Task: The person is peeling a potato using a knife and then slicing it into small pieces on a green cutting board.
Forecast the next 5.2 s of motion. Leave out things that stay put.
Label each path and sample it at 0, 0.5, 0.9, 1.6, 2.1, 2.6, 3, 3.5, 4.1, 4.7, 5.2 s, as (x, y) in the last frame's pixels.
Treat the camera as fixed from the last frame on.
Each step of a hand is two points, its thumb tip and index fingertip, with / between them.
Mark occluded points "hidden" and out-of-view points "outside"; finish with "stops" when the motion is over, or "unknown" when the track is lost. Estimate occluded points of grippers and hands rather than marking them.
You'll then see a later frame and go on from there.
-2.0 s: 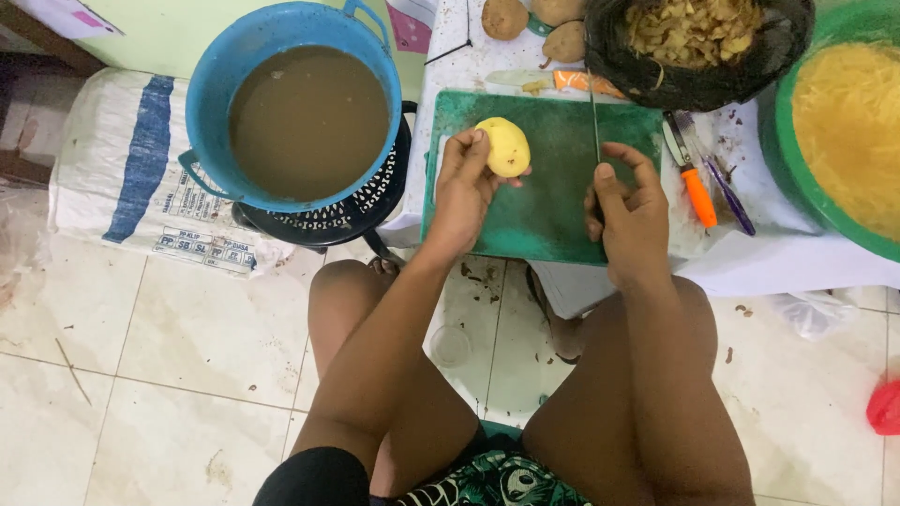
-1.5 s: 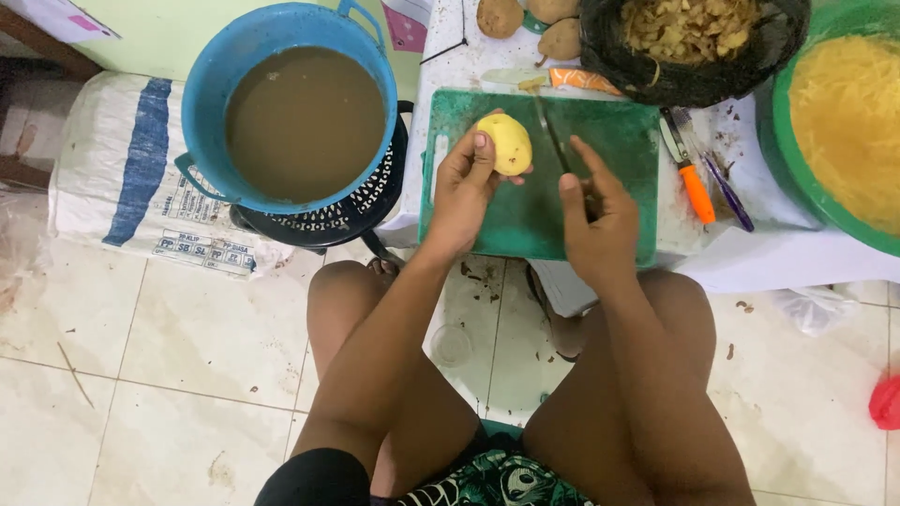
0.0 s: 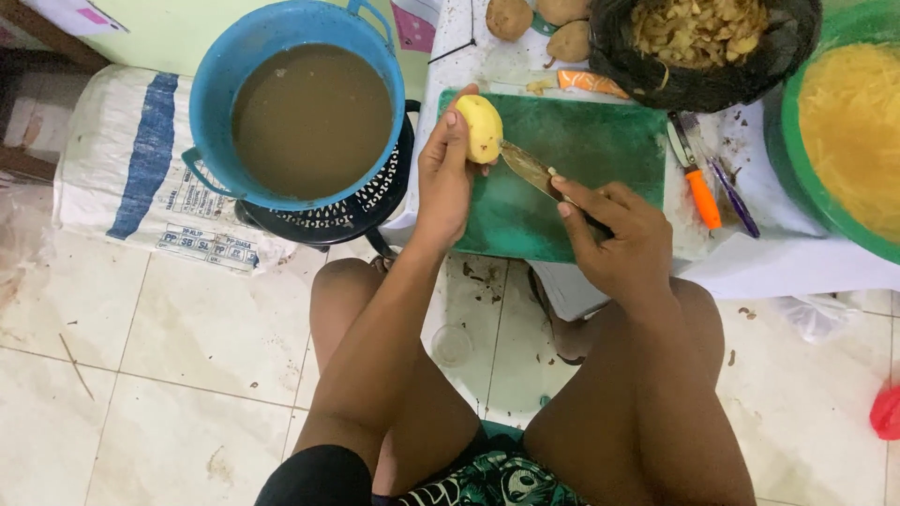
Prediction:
black-handled kitchen knife: (550, 186) (547, 187) (548, 189) (540, 183) (557, 169) (567, 163) (538, 180) (559, 167) (524, 182) (518, 179) (523, 173)
peeled yellow potato: (480, 129) (481, 129) (484, 132) (483, 130) (478, 127) (494, 136) (493, 137) (492, 145) (494, 158) stops
left hand: (456, 117)/(475, 87) (457, 118)/(478, 88) (465, 120)/(486, 94) (460, 114)/(479, 97) (449, 114)/(472, 93) (466, 120)/(489, 99) (467, 121)/(492, 102) (469, 117)/(506, 119) (471, 123)/(502, 161) (475, 128)/(503, 165) (482, 127)/(500, 167)
right hand: (568, 208)/(561, 184) (566, 208)/(557, 183) (567, 210)/(558, 186) (559, 202)/(545, 184) (573, 191)/(561, 170) (585, 186)/(568, 154) (565, 194)/(549, 163) (584, 182)/(565, 174) (549, 194)/(535, 190) (542, 192)/(527, 189) (548, 187)/(535, 179)

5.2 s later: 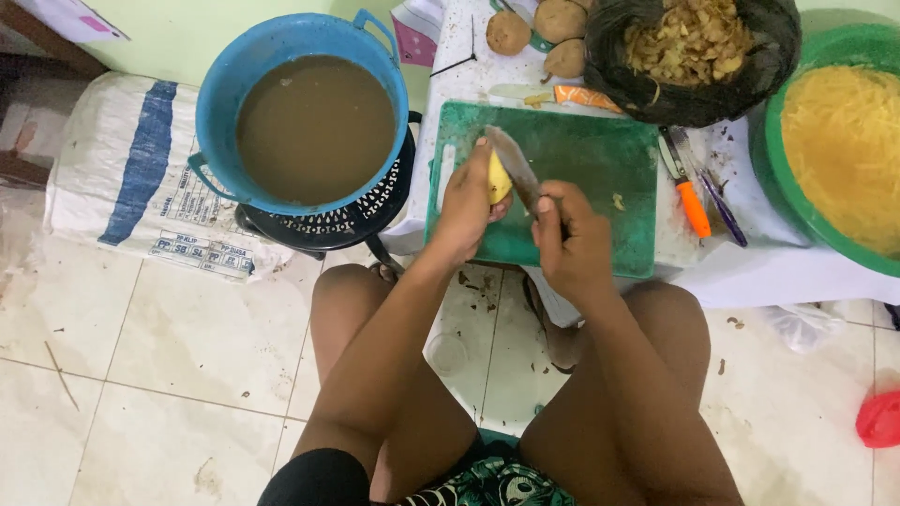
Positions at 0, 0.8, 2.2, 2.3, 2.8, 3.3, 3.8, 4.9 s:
black-handled kitchen knife: (525, 184) (526, 175) (554, 166) (529, 179) (521, 178) (518, 177) (520, 176) (530, 172)
left hand: (485, 139)/(502, 178) (483, 139)/(505, 178) (467, 134)/(484, 146) (467, 137)/(482, 147) (466, 140)/(480, 160) (469, 142)/(484, 162) (469, 142)/(482, 164) (443, 139)/(496, 156)
right hand: (549, 198)/(537, 190) (549, 191)/(537, 182) (580, 184)/(560, 180) (557, 194)/(540, 190) (547, 194)/(532, 188) (542, 193)/(527, 186) (543, 195)/(533, 184) (553, 191)/(537, 187)

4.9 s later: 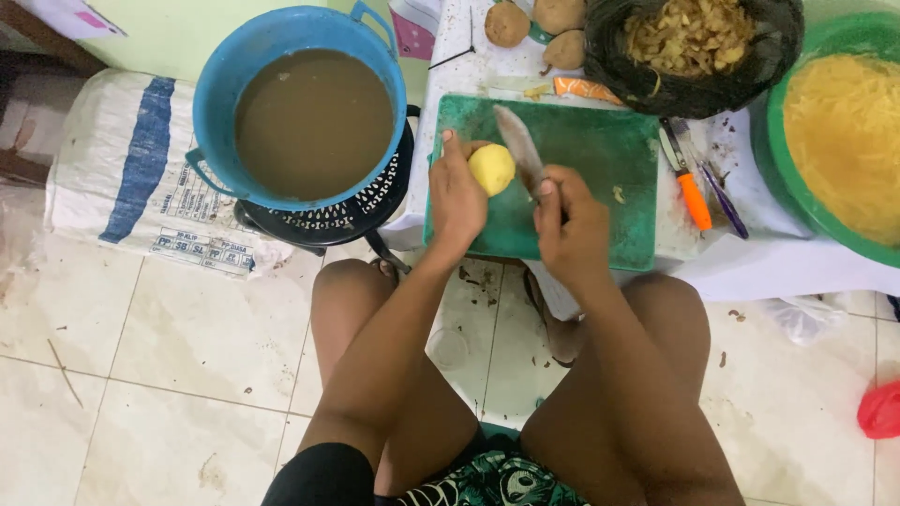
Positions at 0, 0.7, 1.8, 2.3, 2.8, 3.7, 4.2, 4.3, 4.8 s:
black-handled kitchen knife: (529, 166) (613, 165) (633, 149) (581, 141) (540, 131) (603, 162) (537, 195) (535, 196) (521, 197)
peeled yellow potato: (491, 169) (518, 176) stops
left hand: (440, 134)/(494, 150) (512, 148)/(504, 151) (591, 219)/(596, 196) (586, 196)/(585, 174) (545, 199)/(547, 169) (475, 195)/(487, 156) (503, 193)/(498, 159) (491, 179)/(492, 156) (496, 181)/(497, 166)
right hand: (552, 185)/(536, 181) (622, 188)/(624, 166) (623, 192)/(664, 146) (672, 183)/(706, 138) (644, 154)/(674, 114) (609, 214)/(592, 196) (548, 236)/(548, 194) (548, 235)/(555, 191) (539, 255)/(528, 204)

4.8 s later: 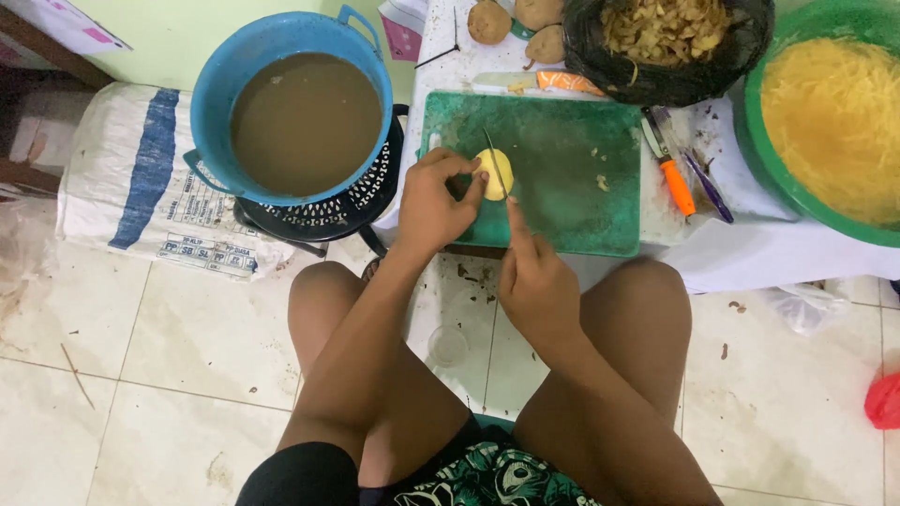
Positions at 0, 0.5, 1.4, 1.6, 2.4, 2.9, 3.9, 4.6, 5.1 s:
black-handled kitchen knife: (503, 190) (501, 197) (500, 198) (499, 193) (501, 193) (557, 190) (555, 213) (565, 235) (578, 209)
peeled yellow potato: (494, 174) (497, 175) (499, 176) (498, 173) (500, 174) (544, 175) (546, 190) (534, 185) (517, 160)
peeled potato half: hidden hidden hidden hidden hidden hidden hidden (561, 181) (580, 168)
left hand: (480, 176)/(481, 162) (480, 173)/(481, 170) (479, 170)/(480, 171) (479, 167)/(479, 168) (483, 168)/(483, 169) (498, 177)/(493, 165) (535, 186)/(533, 181) (551, 191)/(527, 171) (503, 167)/(522, 144)
right hand: (524, 246)/(510, 197) (516, 253)/(505, 202) (510, 253)/(503, 200) (507, 250)/(503, 195) (516, 251)/(510, 196) (573, 231)/(578, 218) (560, 240)/(568, 254) (581, 276)/(584, 288) (596, 246)/(595, 264)

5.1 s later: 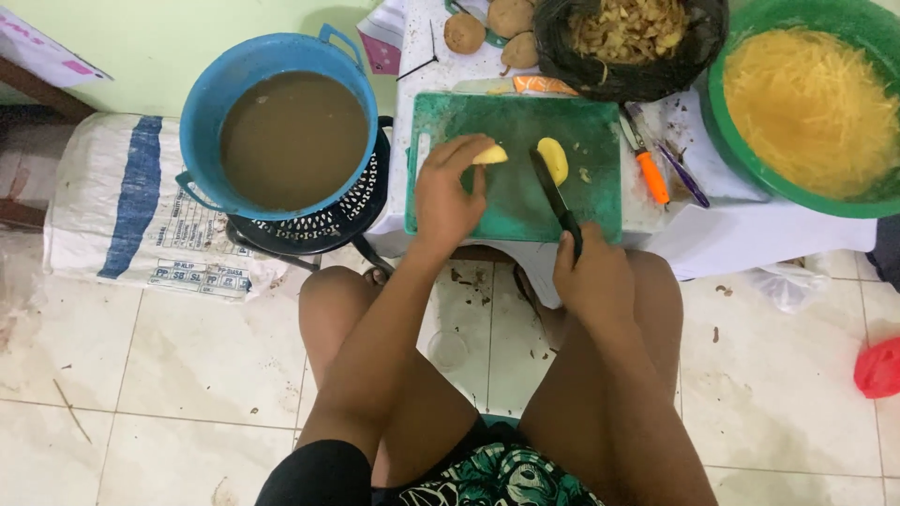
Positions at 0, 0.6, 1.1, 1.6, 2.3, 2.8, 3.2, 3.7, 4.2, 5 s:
black-handled kitchen knife: (555, 200) (522, 200) (504, 220) (488, 198) (481, 199) (481, 194) (498, 214) (593, 193) (598, 194) (580, 152)
peeled yellow potato: (489, 155) (473, 169) stops
peeled potato half: (553, 160) (547, 158) (547, 158) (547, 158) (547, 158) (547, 158) (547, 158) (547, 158) (542, 159) (510, 174)
left hand: (480, 164)/(496, 141) (479, 189)/(483, 170) (472, 180)/(473, 162) (466, 177)/(468, 168) (465, 173)/(467, 172) (470, 173)/(470, 165) (470, 175)/(471, 167) (551, 188)/(547, 137) (557, 180)/(550, 123) (530, 204)/(508, 135)
right hand: (575, 233)/(576, 251) (540, 234)/(543, 238) (518, 262)/(518, 233) (498, 245)/(494, 200) (491, 253)/(483, 200) (487, 244)/(482, 191) (525, 279)/(514, 232) (590, 249)/(603, 202) (595, 245)/(608, 201) (549, 209)/(558, 187)

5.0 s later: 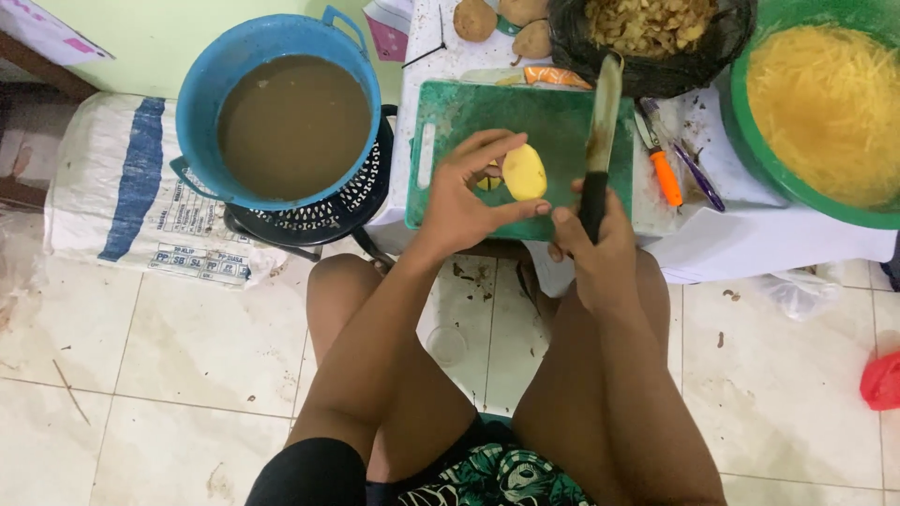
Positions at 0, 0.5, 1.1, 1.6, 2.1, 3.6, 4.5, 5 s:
black-handled kitchen knife: (599, 152) (612, 139) (606, 134) (603, 138) (559, 160) (509, 200) (499, 202) (501, 203)
peeled potato half: (525, 173) (530, 189) (523, 180) (520, 178) (444, 128) (537, 149) stops
left hand: (543, 205)/(524, 131) (547, 221)/(539, 147) (540, 209)/(526, 140) (537, 204)/(523, 139) (470, 143)/(438, 99) (478, 177)/(486, 172) (483, 180)/(484, 177) (484, 180)/(484, 181)
right hand: (563, 211)/(573, 187) (558, 195)/(578, 195) (545, 194)/(575, 184) (546, 199)/(571, 187) (568, 188)/(551, 196) (524, 245)/(522, 211) (507, 243)/(506, 211) (506, 244)/(506, 210)

